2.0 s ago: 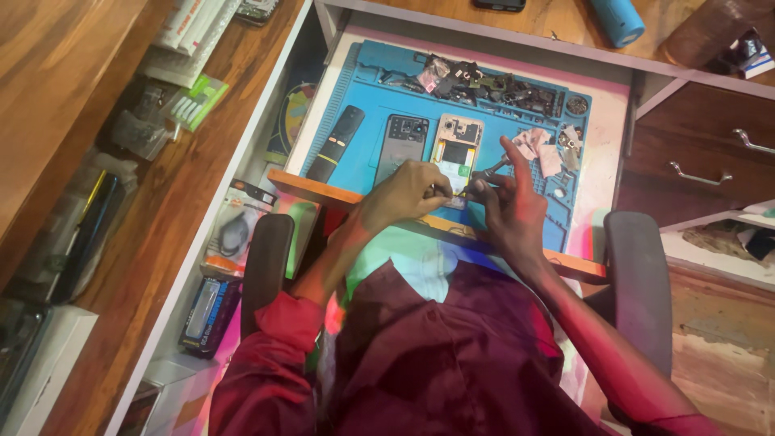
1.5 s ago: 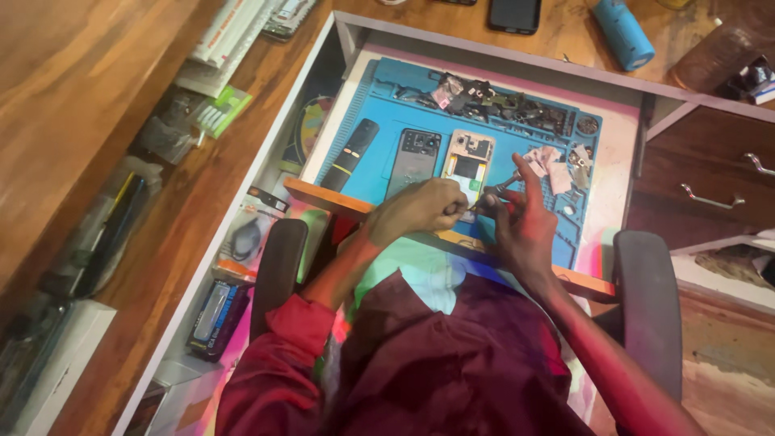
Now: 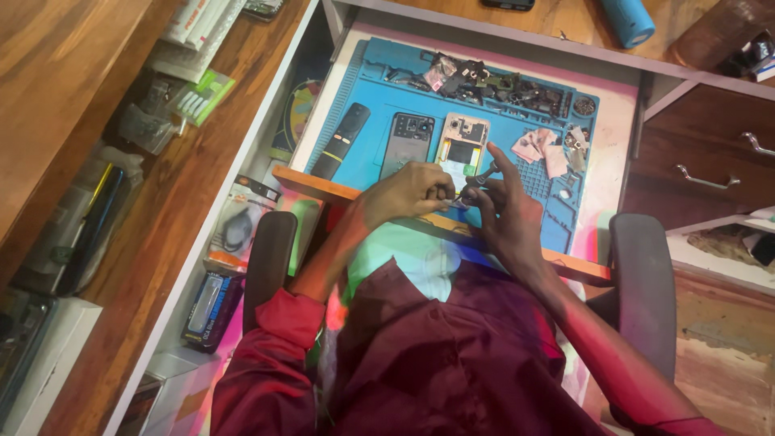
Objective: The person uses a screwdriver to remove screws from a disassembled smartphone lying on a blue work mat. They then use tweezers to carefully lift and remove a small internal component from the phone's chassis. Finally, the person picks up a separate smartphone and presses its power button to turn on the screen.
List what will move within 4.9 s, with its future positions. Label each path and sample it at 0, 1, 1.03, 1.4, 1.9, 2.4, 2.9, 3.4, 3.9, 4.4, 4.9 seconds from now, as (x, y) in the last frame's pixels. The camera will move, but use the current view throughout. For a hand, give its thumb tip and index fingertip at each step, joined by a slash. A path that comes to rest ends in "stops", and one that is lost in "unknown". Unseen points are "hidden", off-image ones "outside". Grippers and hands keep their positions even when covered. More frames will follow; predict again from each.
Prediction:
left hand: (445, 210)/(447, 197) (443, 206)/(449, 192) (443, 206)/(449, 193) (446, 207)/(449, 192) (447, 203)/(451, 196) (451, 203)/(451, 195) (451, 203)/(450, 198) (451, 205)/(450, 200) (430, 187)/(429, 178) (403, 168)/(407, 155) (413, 164)/(413, 152)
right hand: (479, 194)/(493, 147) (469, 209)/(472, 164) (469, 209)/(473, 164) (474, 193)/(489, 147) (487, 185)/(508, 141) (491, 186)/(507, 141) (485, 188)/(504, 145) (483, 189)/(501, 148) (483, 188)/(503, 145) (478, 190)/(500, 144) (473, 180)/(490, 133)

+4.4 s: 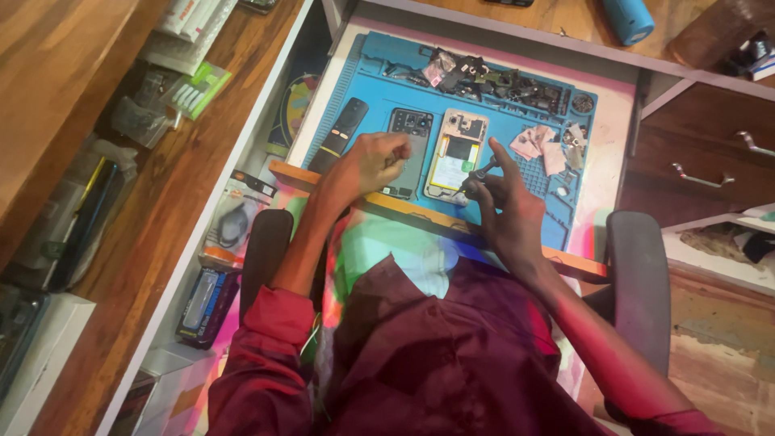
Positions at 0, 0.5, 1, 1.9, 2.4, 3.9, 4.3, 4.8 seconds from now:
small dark precision screwdriver: (478, 176) (474, 167) (467, 168) (463, 167) (459, 167) (451, 172) stops
left hand: (399, 166)/(403, 153) (409, 162)/(409, 150) (430, 190)/(434, 176) (432, 196)/(448, 180) (433, 195)/(445, 183) (459, 177)/(453, 169) (459, 175)/(454, 161) (459, 170)/(459, 163)
right hand: (474, 188)/(496, 142) (469, 178)/(486, 130) (466, 176)/(478, 131) (464, 176)/(472, 131) (454, 174)/(459, 143) (460, 179)/(448, 152) stops

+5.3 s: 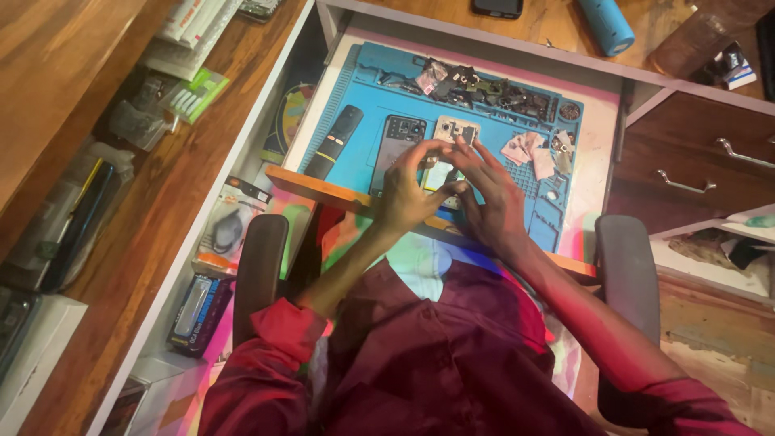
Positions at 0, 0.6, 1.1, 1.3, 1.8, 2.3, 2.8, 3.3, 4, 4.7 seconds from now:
small dark precision screwdriver: (452, 176) (456, 173) (458, 176) (457, 177) (457, 176) (453, 180) (457, 177) (463, 171) (475, 167) (473, 171)
left hand: (464, 187)/(443, 152) (452, 183)/(444, 161) (438, 167)/(433, 170) (437, 171)/(432, 169) (440, 196)/(442, 182) (444, 196)/(444, 185) (445, 198)/(445, 187) (443, 197)/(441, 191) (444, 197)/(443, 185) (417, 172)/(411, 166)
right hand: (461, 185)/(450, 151) (463, 182)/(453, 148) (472, 183)/(458, 149) (468, 181)/(459, 148) (480, 186)/(458, 147) (480, 182)/(455, 148) (470, 184)/(457, 149) (468, 176)/(476, 137) (475, 171)/(491, 137) (470, 173)/(489, 137)

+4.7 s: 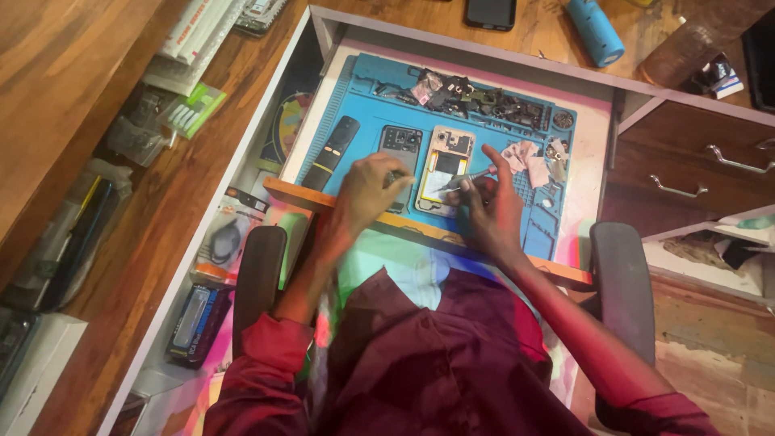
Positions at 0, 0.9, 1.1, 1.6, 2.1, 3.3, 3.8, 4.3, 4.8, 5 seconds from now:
small dark precision screwdriver: (467, 182) (436, 198) (436, 193) (432, 190) (436, 197) (438, 198) (439, 197) (450, 186) (442, 182) (431, 185)
left hand: (412, 182)/(407, 176) (393, 174)/(384, 172) (394, 170)/(387, 170) (415, 197)/(429, 184) (420, 211)/(429, 188) (426, 209)/(430, 201) (427, 209)/(429, 201) (430, 209)/(430, 203) (394, 180)/(384, 173) (392, 176)/(383, 173)
right hand: (464, 183)/(483, 149) (433, 204)/(428, 178) (429, 197)/(429, 172) (440, 202)/(430, 177) (453, 202)/(433, 176) (445, 208)/(436, 169) (443, 210)/(438, 169) (449, 193)/(459, 153) (439, 193)/(448, 147) (430, 198)/(432, 155)

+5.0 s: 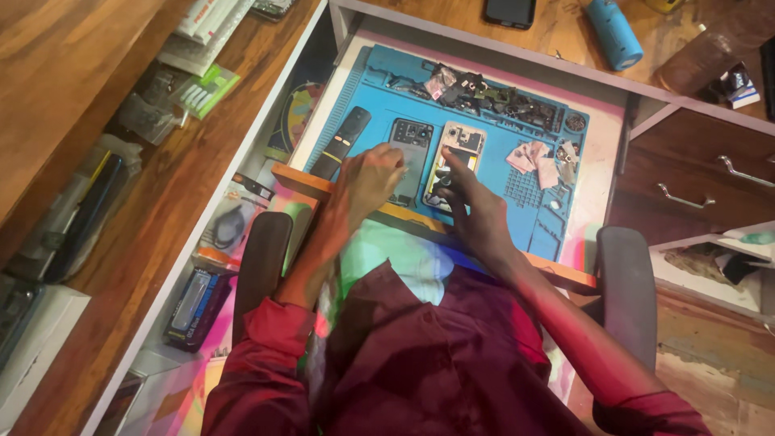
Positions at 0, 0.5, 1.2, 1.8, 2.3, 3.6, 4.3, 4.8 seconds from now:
small dark precision screwdriver: (444, 180) (440, 186) (431, 181) (424, 178) (430, 186) (430, 181) (440, 173) (428, 176)
left hand: (405, 171)/(396, 167) (404, 171)/(394, 167) (411, 199)/(417, 190) (419, 200)/(418, 184) (416, 204)/(417, 189) (416, 202)/(419, 187) (408, 179)/(398, 173) (404, 173)/(396, 171)
right hand: (443, 194)/(447, 151) (443, 197)/(444, 158) (435, 192)/(431, 153) (440, 185)/(426, 162) (450, 191)/(431, 155) (435, 191)/(437, 150) (437, 184)/(449, 141) (423, 184)/(425, 159)

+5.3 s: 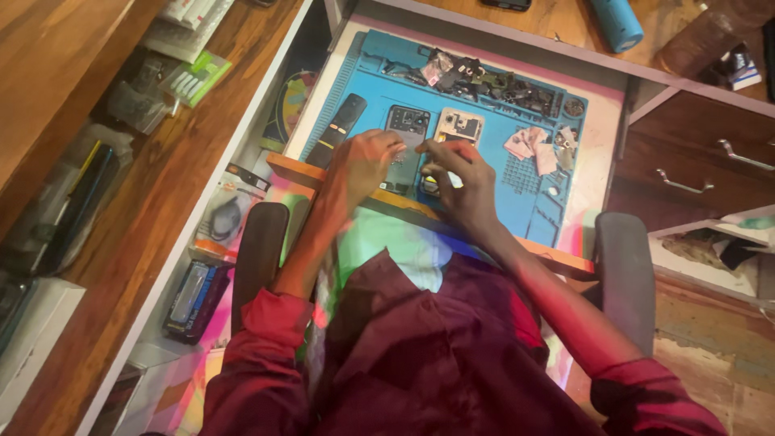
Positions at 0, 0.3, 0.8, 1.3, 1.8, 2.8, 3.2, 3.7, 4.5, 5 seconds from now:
small dark precision screwdriver: (425, 167) (426, 161) (430, 165) (428, 165) (428, 166) (427, 168) (436, 162) (497, 145) (490, 170) (486, 186)
left hand: (402, 146)/(398, 146) (411, 160)/(410, 155) (409, 174)/(413, 163) (414, 184)/(413, 171) (414, 183)/(412, 170) (410, 174)/(409, 173) (417, 179)/(419, 175) (403, 158)/(390, 155) (430, 198)/(428, 181) (429, 189)/(431, 171)
right hand: (431, 166)/(423, 146) (437, 161)/(425, 137) (447, 167)/(432, 132) (441, 170)/(430, 136) (453, 172)/(430, 136) (444, 173)/(430, 137) (438, 166)/(443, 126) (487, 140)/(491, 118) (466, 147)/(484, 120) (476, 145)/(498, 108)

